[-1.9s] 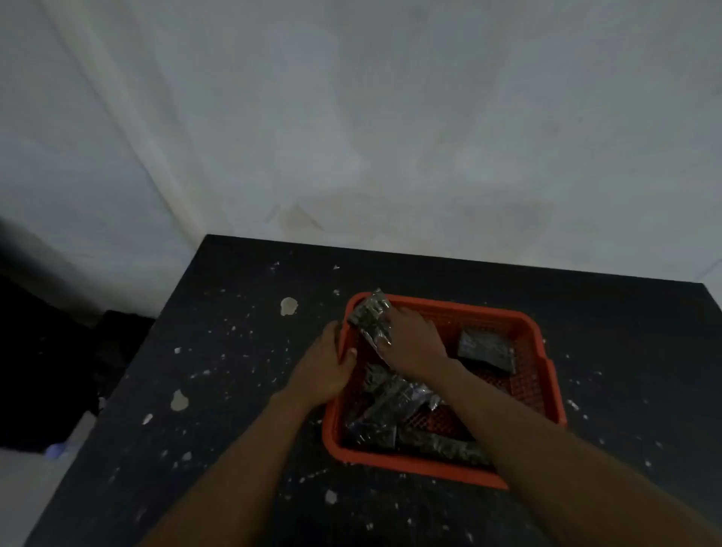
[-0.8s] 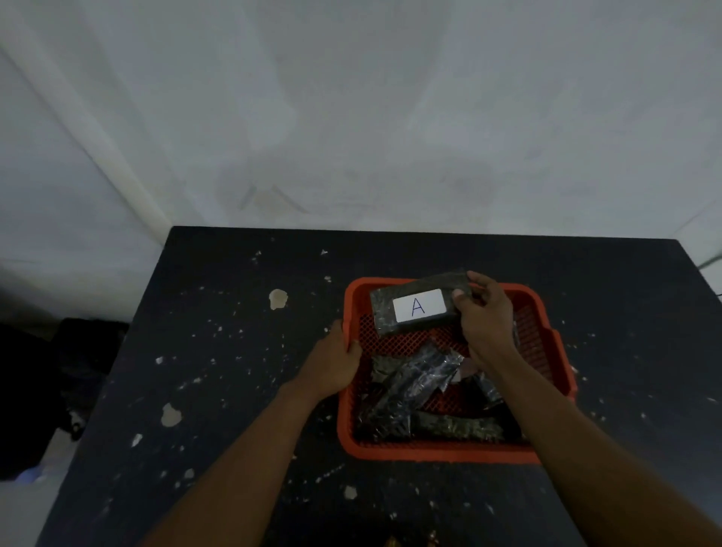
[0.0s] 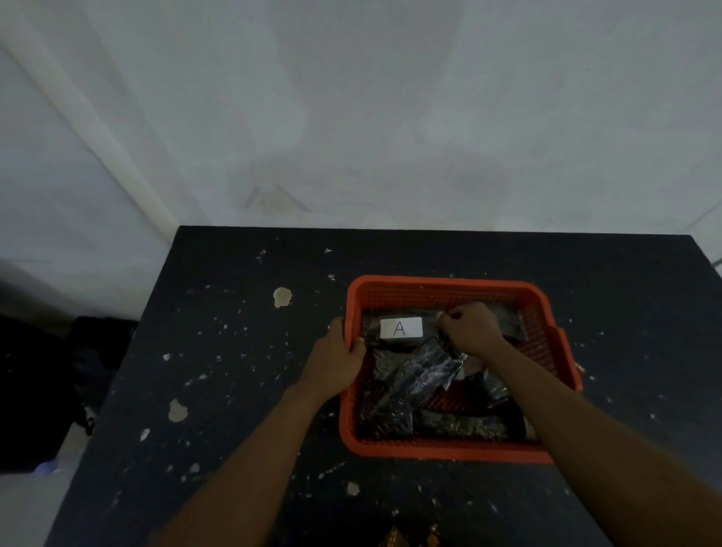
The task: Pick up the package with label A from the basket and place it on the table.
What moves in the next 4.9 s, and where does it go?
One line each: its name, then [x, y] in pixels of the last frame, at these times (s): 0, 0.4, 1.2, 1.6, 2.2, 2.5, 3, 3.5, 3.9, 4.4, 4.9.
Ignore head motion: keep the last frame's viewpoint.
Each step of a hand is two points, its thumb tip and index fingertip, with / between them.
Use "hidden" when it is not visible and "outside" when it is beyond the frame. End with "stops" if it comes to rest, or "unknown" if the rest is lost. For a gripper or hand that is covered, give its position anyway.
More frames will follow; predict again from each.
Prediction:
long shiny wrapped package with blue A label: [415, 381] [415, 381] [447, 346] [464, 334] [669, 350] [690, 384] [623, 414] [615, 406] stops
thick black package with black A label: [492, 387] [492, 387] [492, 387] [492, 387] [492, 387] [492, 387] [492, 387] [492, 387] [477, 380] [490, 362] [506, 349]
left hand: [363, 334]/[361, 325] [361, 367]/[362, 354] [356, 363]/[355, 355] [370, 373]/[334, 337] [588, 447]/[568, 419] [598, 446]/[575, 446] [594, 444]/[562, 452] [558, 444]/[535, 452] [515, 449]/[481, 452] [516, 453]/[473, 459] [511, 452]/[471, 464]
right hand: [438, 314]/[449, 334] [416, 333]/[445, 378] [487, 378]/[476, 329] [500, 362]/[500, 315] [714, 351]/[705, 343] [721, 351]/[715, 348] [602, 360]/[601, 360] [577, 320]/[575, 310] [487, 407]/[472, 363] [513, 384]/[494, 343] [543, 396]/[535, 343]

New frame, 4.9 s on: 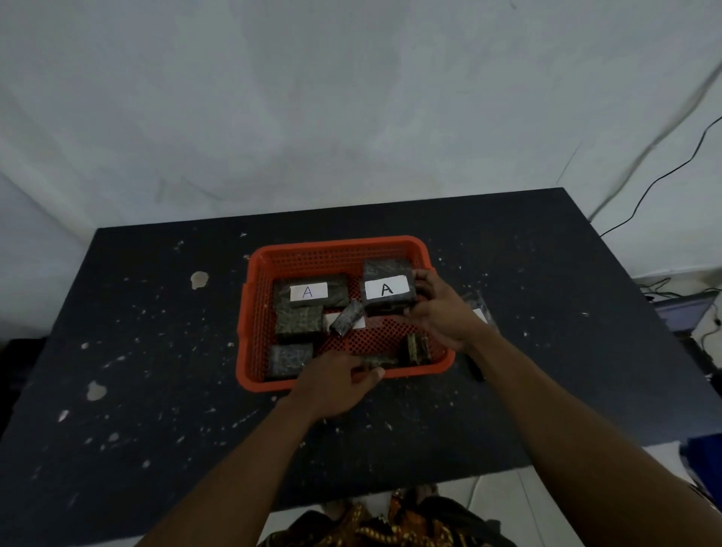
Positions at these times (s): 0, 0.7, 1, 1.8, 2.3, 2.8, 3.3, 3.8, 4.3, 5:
thick black package with black A label: [389, 291] [459, 263] [517, 288] [519, 308] stops
left hand: [383, 367]/[357, 387] [436, 341]/[421, 308] [462, 327]/[429, 287] [435, 306]/[421, 291] [401, 284]/[396, 260] [405, 288]/[406, 249] [386, 275]/[373, 240] [364, 294]/[353, 254] [378, 283]/[362, 253] [380, 282]/[377, 263]
right hand: [406, 318]/[401, 278] [467, 270]/[483, 252] [513, 307]/[537, 291] [482, 283]/[498, 264] [425, 271]/[425, 270] stops

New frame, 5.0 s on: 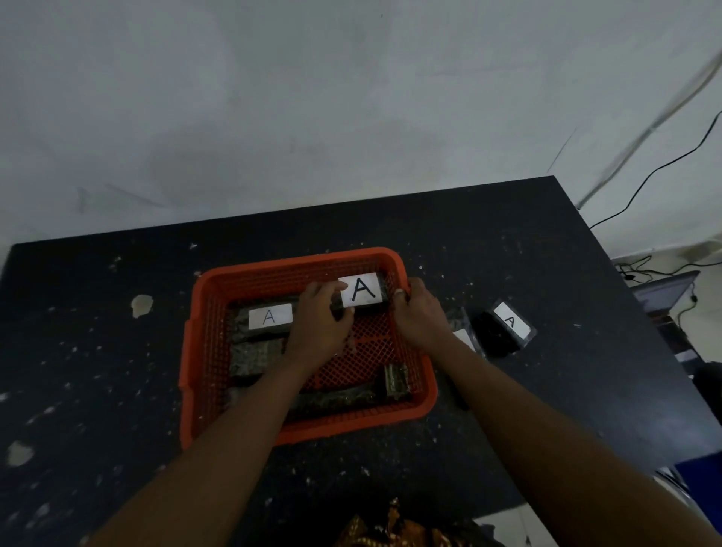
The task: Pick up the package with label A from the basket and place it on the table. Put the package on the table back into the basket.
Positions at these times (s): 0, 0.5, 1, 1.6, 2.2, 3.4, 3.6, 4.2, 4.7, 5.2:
small cube package with blue A label: [395, 380] [379, 382] [375, 352] [371, 345] [451, 334] [522, 376] stops
olive package with faint A label: [255, 358] [255, 358] [255, 358] [255, 358] [255, 358] [255, 358] [255, 358] [274, 355] [250, 328] [246, 345]
left hand: [351, 307]/[347, 285] [365, 429]/[356, 412] [370, 436]/[359, 422] [369, 435]/[356, 425] [425, 409]/[410, 383] [379, 372]/[379, 373] [303, 359]/[304, 358] [284, 376]/[286, 320] [242, 358]/[229, 317] [239, 370]/[234, 327]
right hand: [398, 289]/[399, 293] [377, 394]/[375, 365] [368, 378]/[359, 332] [385, 361]/[368, 327] [455, 329]/[456, 310] [419, 330]/[423, 322] [304, 400]/[302, 383] [263, 446]/[285, 409] [261, 448]/[281, 411] [262, 447]/[284, 419]

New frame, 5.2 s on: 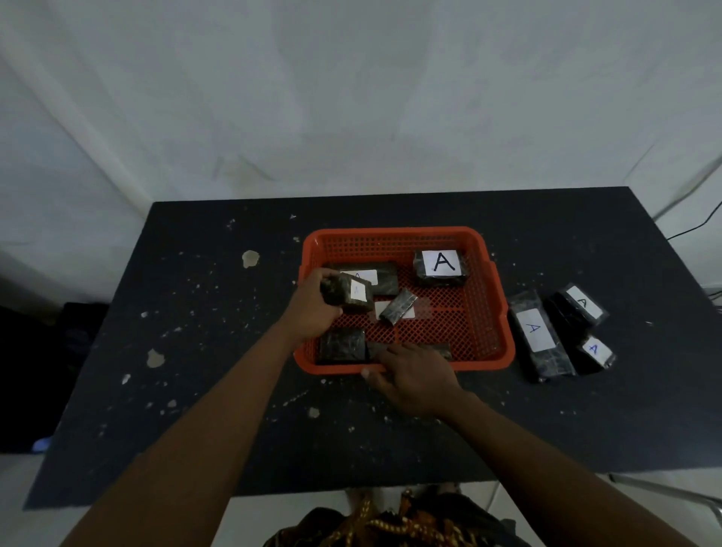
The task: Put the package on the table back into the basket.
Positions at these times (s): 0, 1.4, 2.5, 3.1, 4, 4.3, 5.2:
grey-black package with small black A label: [342, 346] [342, 346] [342, 337] [354, 328] [343, 345] stops
left hand: [341, 310]/[340, 274] [351, 298]/[342, 266] [305, 304]/[317, 307] [305, 304]/[320, 318] [309, 296]/[314, 305] [317, 273]/[311, 274] [310, 275]/[313, 287]
right hand: [363, 368]/[374, 357] [360, 343]/[374, 358] [354, 339]/[353, 338] [375, 332]/[383, 322] [368, 327]/[385, 338] [412, 319]/[399, 295] [407, 316]/[408, 292]

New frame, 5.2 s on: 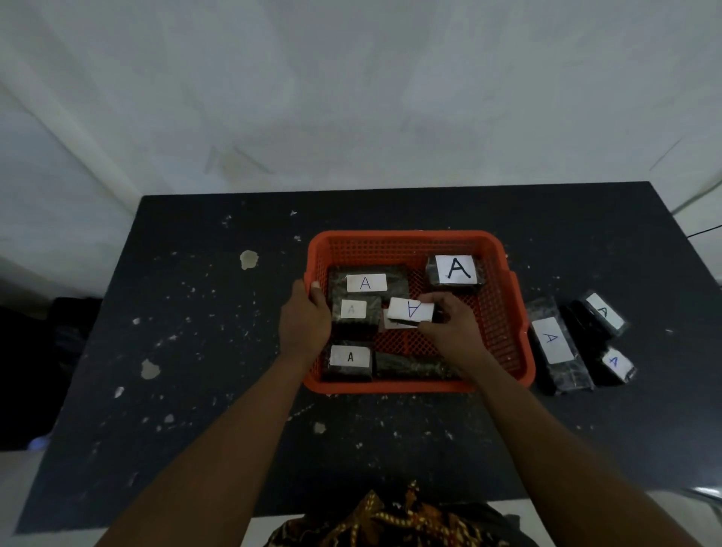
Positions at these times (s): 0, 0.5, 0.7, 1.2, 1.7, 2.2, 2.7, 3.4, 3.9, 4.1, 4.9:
flat long package with blue A label: [415, 367] [415, 367] [415, 367] [415, 367] [415, 367] [415, 367] [415, 367] [415, 367] [433, 378] [457, 382] [457, 392]
left hand: [315, 282]/[318, 295] [315, 283]/[318, 296] [314, 283]/[318, 296] [314, 282]/[317, 294] [314, 282]/[317, 297] [321, 285]/[305, 274] [448, 393]/[429, 386] [438, 390]/[407, 393] [410, 390]/[378, 393] stops
right hand: [419, 327]/[420, 301] [432, 327]/[423, 311] [416, 326]/[422, 305] [407, 313]/[401, 283] [404, 299]/[406, 290] [410, 305]/[406, 297] [465, 291]/[457, 270] [464, 289]/[459, 271] [447, 371]/[440, 357] [454, 363]/[454, 352] [453, 370]/[451, 355]

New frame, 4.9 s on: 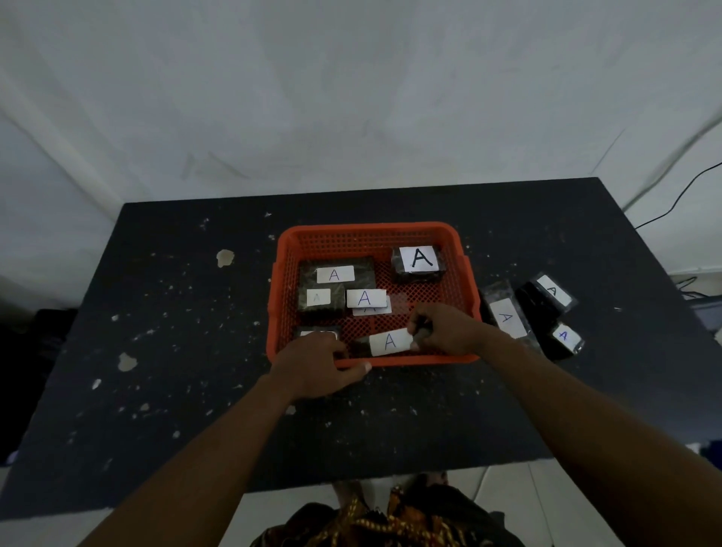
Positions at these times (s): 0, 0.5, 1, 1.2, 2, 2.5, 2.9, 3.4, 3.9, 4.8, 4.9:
long shiny wrapped package with blue A label: [510, 319] [510, 319] [510, 319] [510, 319] [515, 294] [468, 226] [405, 280] [388, 319] stops
left hand: [369, 365]/[342, 367] [370, 364]/[345, 367] [384, 365]/[365, 365] [421, 358]/[403, 359] [465, 356]/[439, 360] [439, 355]/[423, 359] [408, 357]/[386, 362] [396, 360]/[371, 364] [395, 360]/[371, 361] [484, 305]/[463, 264] [497, 308]/[467, 256]
right hand: [413, 347]/[410, 333] [398, 346]/[396, 336] [396, 335]/[396, 331] [444, 290]/[445, 291] [503, 324]/[526, 308] [461, 266]/[484, 239] [428, 306]/[420, 271] [415, 337]/[398, 308] [404, 340]/[387, 312] [521, 325]/[521, 309] [536, 325]/[537, 311]

